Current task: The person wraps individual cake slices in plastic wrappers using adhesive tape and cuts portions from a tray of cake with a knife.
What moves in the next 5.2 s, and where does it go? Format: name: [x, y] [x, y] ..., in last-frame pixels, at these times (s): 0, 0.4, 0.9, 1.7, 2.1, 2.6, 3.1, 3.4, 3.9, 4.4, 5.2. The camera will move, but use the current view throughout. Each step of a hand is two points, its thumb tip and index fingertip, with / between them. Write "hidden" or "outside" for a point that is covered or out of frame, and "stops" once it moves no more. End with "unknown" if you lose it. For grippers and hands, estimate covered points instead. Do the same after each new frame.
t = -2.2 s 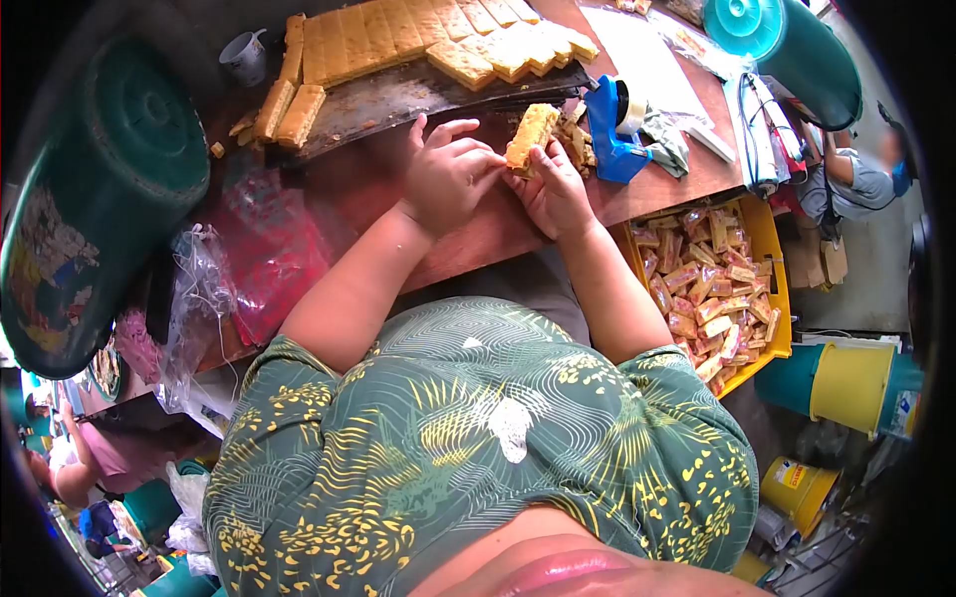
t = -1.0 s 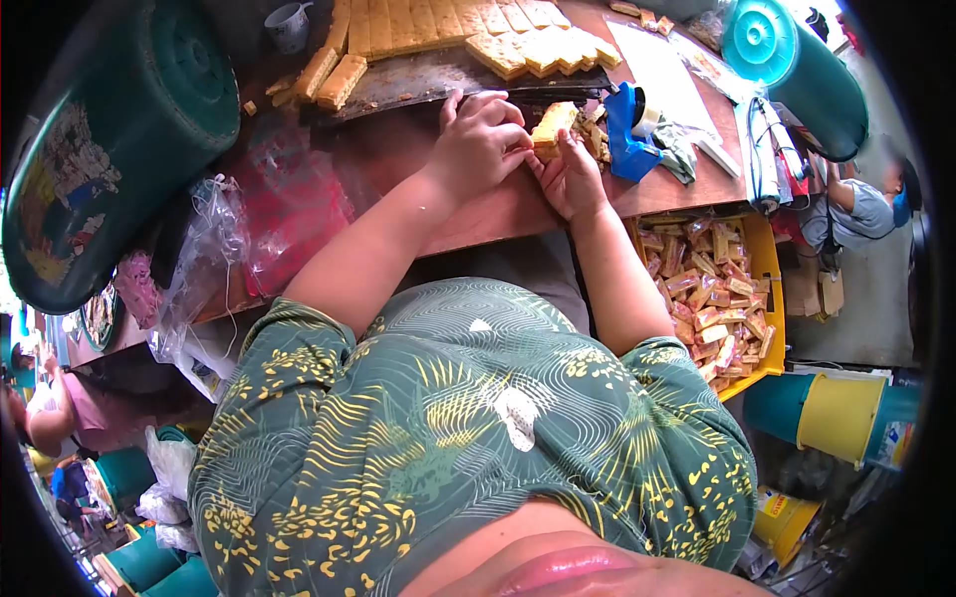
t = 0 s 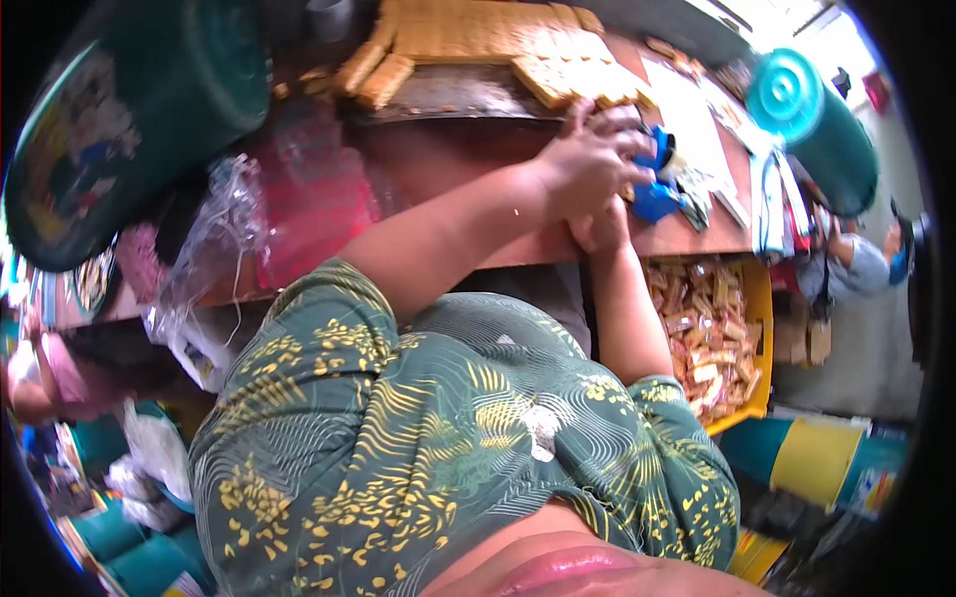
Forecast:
yellow cake slice: [584, 167] [574, 170] [599, 173] [564, 173] [609, 149] [467, 207] [472, 215] stops
clear printed plastic wrapper: hidden hidden hidden hidden [500, 269] [468, 180] [475, 238] [473, 179] [489, 195] [483, 209] [479, 216]
left hand: [619, 185]/[635, 185] [357, 176]/[343, 158] [328, 183]/[322, 182] [276, 143]/[287, 136] [489, 258]/[486, 232] [444, 241]/[426, 180] [443, 205]/[428, 166] [462, 160]/[448, 146] [479, 205]/[500, 160] [450, 202]/[453, 167] [429, 212]/[420, 210]
right hand: [595, 169]/[581, 144] [591, 175]/[578, 160] [618, 192]/[635, 130] [573, 200]/[591, 159] [609, 171]/[623, 149] [491, 220]/[488, 177] [512, 258]/[508, 217] [513, 277]/[506, 258] [501, 214]/[502, 185] [511, 211]/[514, 201] [514, 223]/[524, 209]

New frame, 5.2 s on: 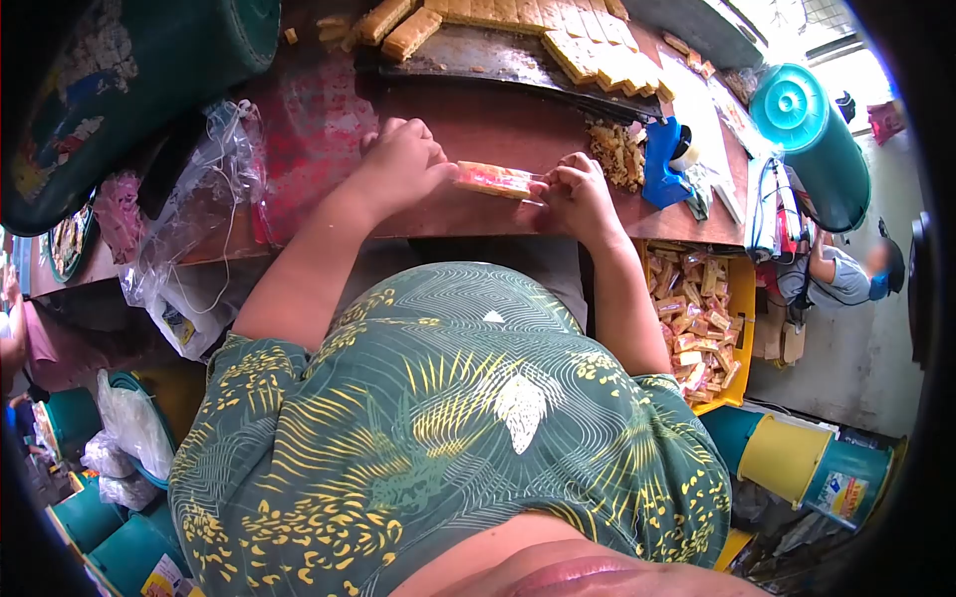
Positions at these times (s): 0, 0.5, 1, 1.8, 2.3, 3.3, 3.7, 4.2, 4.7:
yellow cake slice: [493, 181] [490, 181] [512, 157] [525, 189] [524, 188] [532, 200] [533, 204] [552, 211] [573, 220]
clear printed plastic wrapper: [497, 181] [494, 182] [509, 162] [518, 190] [518, 189] [527, 203] [526, 204] [544, 209] [563, 215]
left hand: [449, 172]/[438, 169] [439, 190]/[442, 185] [488, 151]/[486, 138] [519, 223]/[521, 156] [516, 220]/[517, 158] [503, 204]/[512, 176] [506, 211]/[513, 183] [522, 220]/[527, 188] [528, 222]/[531, 194]
right hand: [532, 191]/[543, 179] [540, 207]/[528, 195] [515, 218]/[537, 175] [693, 185]/[691, 178] [674, 202]/[676, 213] [700, 185]/[702, 184] [684, 176]/[683, 188] [521, 194]/[520, 199] [572, 246]/[591, 219]

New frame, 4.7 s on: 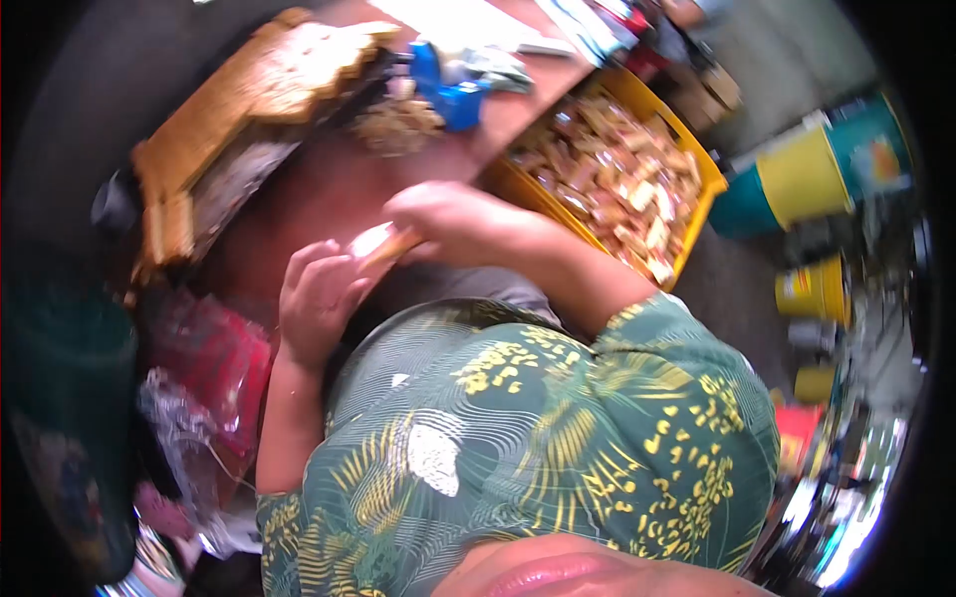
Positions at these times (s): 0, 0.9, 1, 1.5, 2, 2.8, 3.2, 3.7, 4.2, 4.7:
yellow cake slice: [178, 227] [237, 192] [245, 187] [291, 166] [343, 139] [352, 136] [354, 137] [352, 138] [300, 242] [305, 258]
clear printed plastic wrapper: hidden hidden hidden hidden hidden hidden [194, 327] [187, 236] [318, 289] [324, 288]
left hand: [358, 281]/[335, 262] [211, 329]/[207, 333] [208, 330]/[206, 334] [203, 332]/[205, 337] [211, 337]/[212, 338] [217, 337]/[216, 338] [204, 335]/[204, 335] [226, 271]/[231, 264] [314, 294]/[264, 266] [292, 275]/[254, 256]
right hand: [412, 255]/[402, 221] [177, 263]/[167, 210] [182, 247]/[172, 194] [306, 181]/[305, 137] [356, 147]/[348, 126] [369, 138]/[354, 125] [366, 141]/[353, 123] [363, 146]/[352, 123] [334, 247]/[293, 209] [353, 270]/[319, 246]

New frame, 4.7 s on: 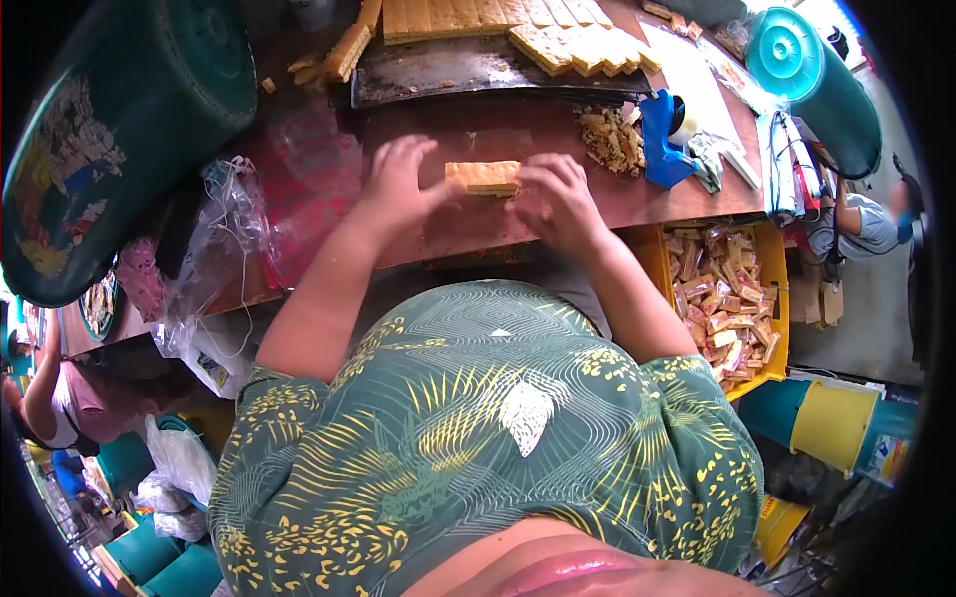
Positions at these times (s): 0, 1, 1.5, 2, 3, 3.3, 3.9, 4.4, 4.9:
yellow cake slice: [482, 178] [491, 187] [489, 189] [488, 191] [497, 174] [511, 175] [523, 200] stops
clear printed plastic wrapper: [478, 213] [494, 183] [493, 185] [496, 188] [500, 176] [513, 175] [524, 200] stops
left hand: [453, 181]/[430, 139] [486, 183]/[506, 129] [440, 180]/[446, 170] [435, 190]/[428, 183] [464, 181]/[454, 152] [490, 186]/[498, 157] [515, 229]/[515, 165] [516, 223]/[514, 171] [490, 200]/[511, 172]
right hand: [510, 220]/[505, 179] [512, 193]/[516, 179] [528, 177]/[530, 177] [532, 191]/[539, 179] [512, 226]/[528, 180] [531, 217]/[527, 188] [694, 152]/[693, 150] [678, 178]/[681, 190] [516, 216]/[520, 191]

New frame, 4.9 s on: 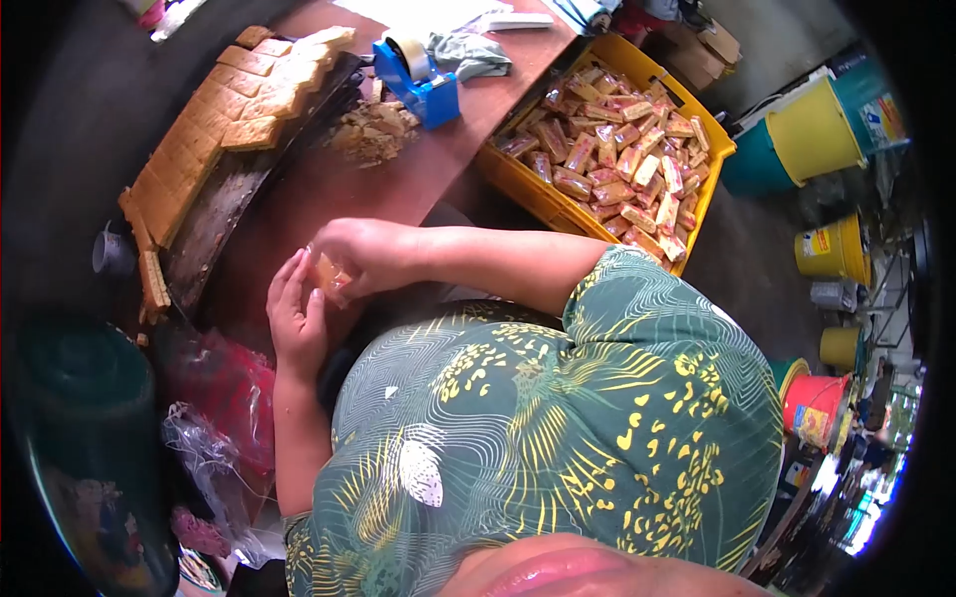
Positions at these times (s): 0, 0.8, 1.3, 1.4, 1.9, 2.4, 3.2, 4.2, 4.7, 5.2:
yellow cake slice: [330, 278] [345, 271] [362, 248] [366, 243] [388, 215] hidden hidden hidden hidden hidden
clear printed plastic wrapper: [330, 278] [349, 269] [363, 248] [367, 243] [385, 216] hidden hidden hidden hidden hidden
thin cake edge strip: [152, 281] [152, 281] [152, 281] [152, 281] [152, 281] [152, 281] [152, 281] [152, 281] [152, 281] [181, 260]
thin cake edge strip: [140, 234] [140, 234] [140, 234] [140, 234] [140, 234] [140, 234] [205, 202] [184, 224] [174, 236] [173, 251]
left hand: [317, 293]/[310, 257] [339, 294]/[314, 278] [350, 299]/[321, 288] [352, 303]/[320, 289] [306, 315]/[277, 300] [220, 360]/[212, 372] [217, 361]/[207, 372] [205, 365]/[200, 371] stops
right hand: [337, 292]/[323, 269] [427, 90]/[440, 93] [312, 321]/[329, 311] [326, 311]/[350, 290] [421, 234]/[398, 199] [207, 267]/[183, 249] [186, 228]/[197, 206] [180, 284]/[166, 251] [192, 246]/[181, 219] [198, 254]/[189, 229]

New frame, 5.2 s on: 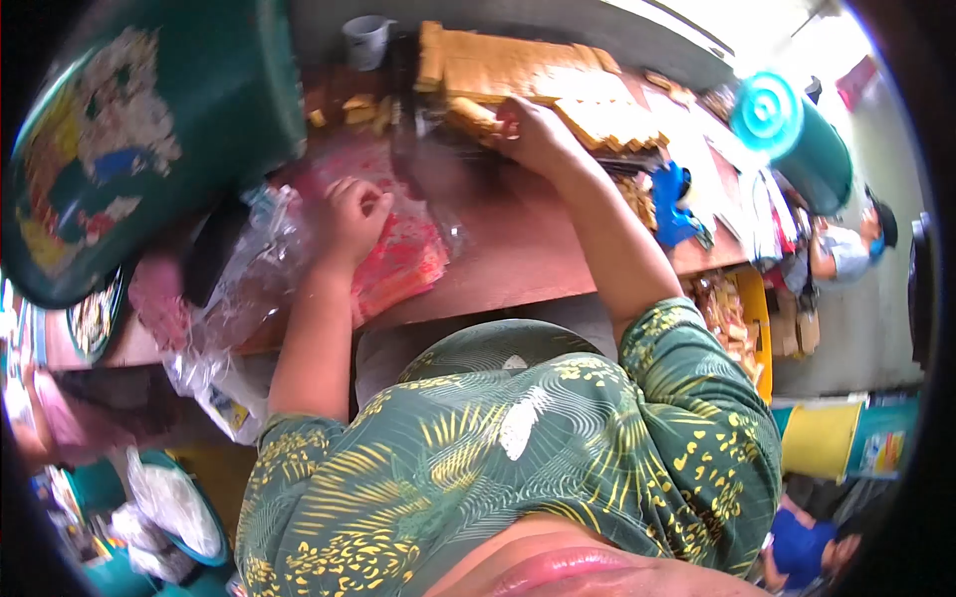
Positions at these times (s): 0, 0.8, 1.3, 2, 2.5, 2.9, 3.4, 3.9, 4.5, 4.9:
thin cake edge strip: [471, 125] [514, 85] [514, 85] [514, 85] [514, 85] [514, 85] [488, 128] [492, 123] [540, 144] [551, 140]
thin cake edge strip: [475, 113] [516, 77] [516, 77] [516, 77] [516, 77] [516, 77] [500, 120] [501, 114] [538, 136] [550, 134]
black-handled knife: hidden hidden hidden [654, 155] [626, 172] [631, 209] [628, 220] [619, 201] [608, 197] [583, 170]
metal tray of sliced cake: [535, 101] [535, 101] [539, 106] [556, 94] [563, 93] [550, 109] stops
left hand: [386, 196]/[373, 199] [374, 196]/[368, 195] [522, 156]/[526, 164] [519, 94]/[535, 108] [523, 100]/[534, 116] [517, 126]/[527, 140] [457, 126]/[486, 107] [474, 138]/[473, 115] [551, 131]/[513, 116] [531, 168]/[531, 121]
right hand: [489, 139]/[501, 119] [726, 187]/[728, 179] [679, 159]/[669, 158] [653, 187]/[647, 185] [630, 208]/[634, 178] [649, 253]/[642, 227] [642, 272]/[635, 247] [622, 250]/[618, 228] [614, 244]/[611, 219] [593, 210]/[591, 180]

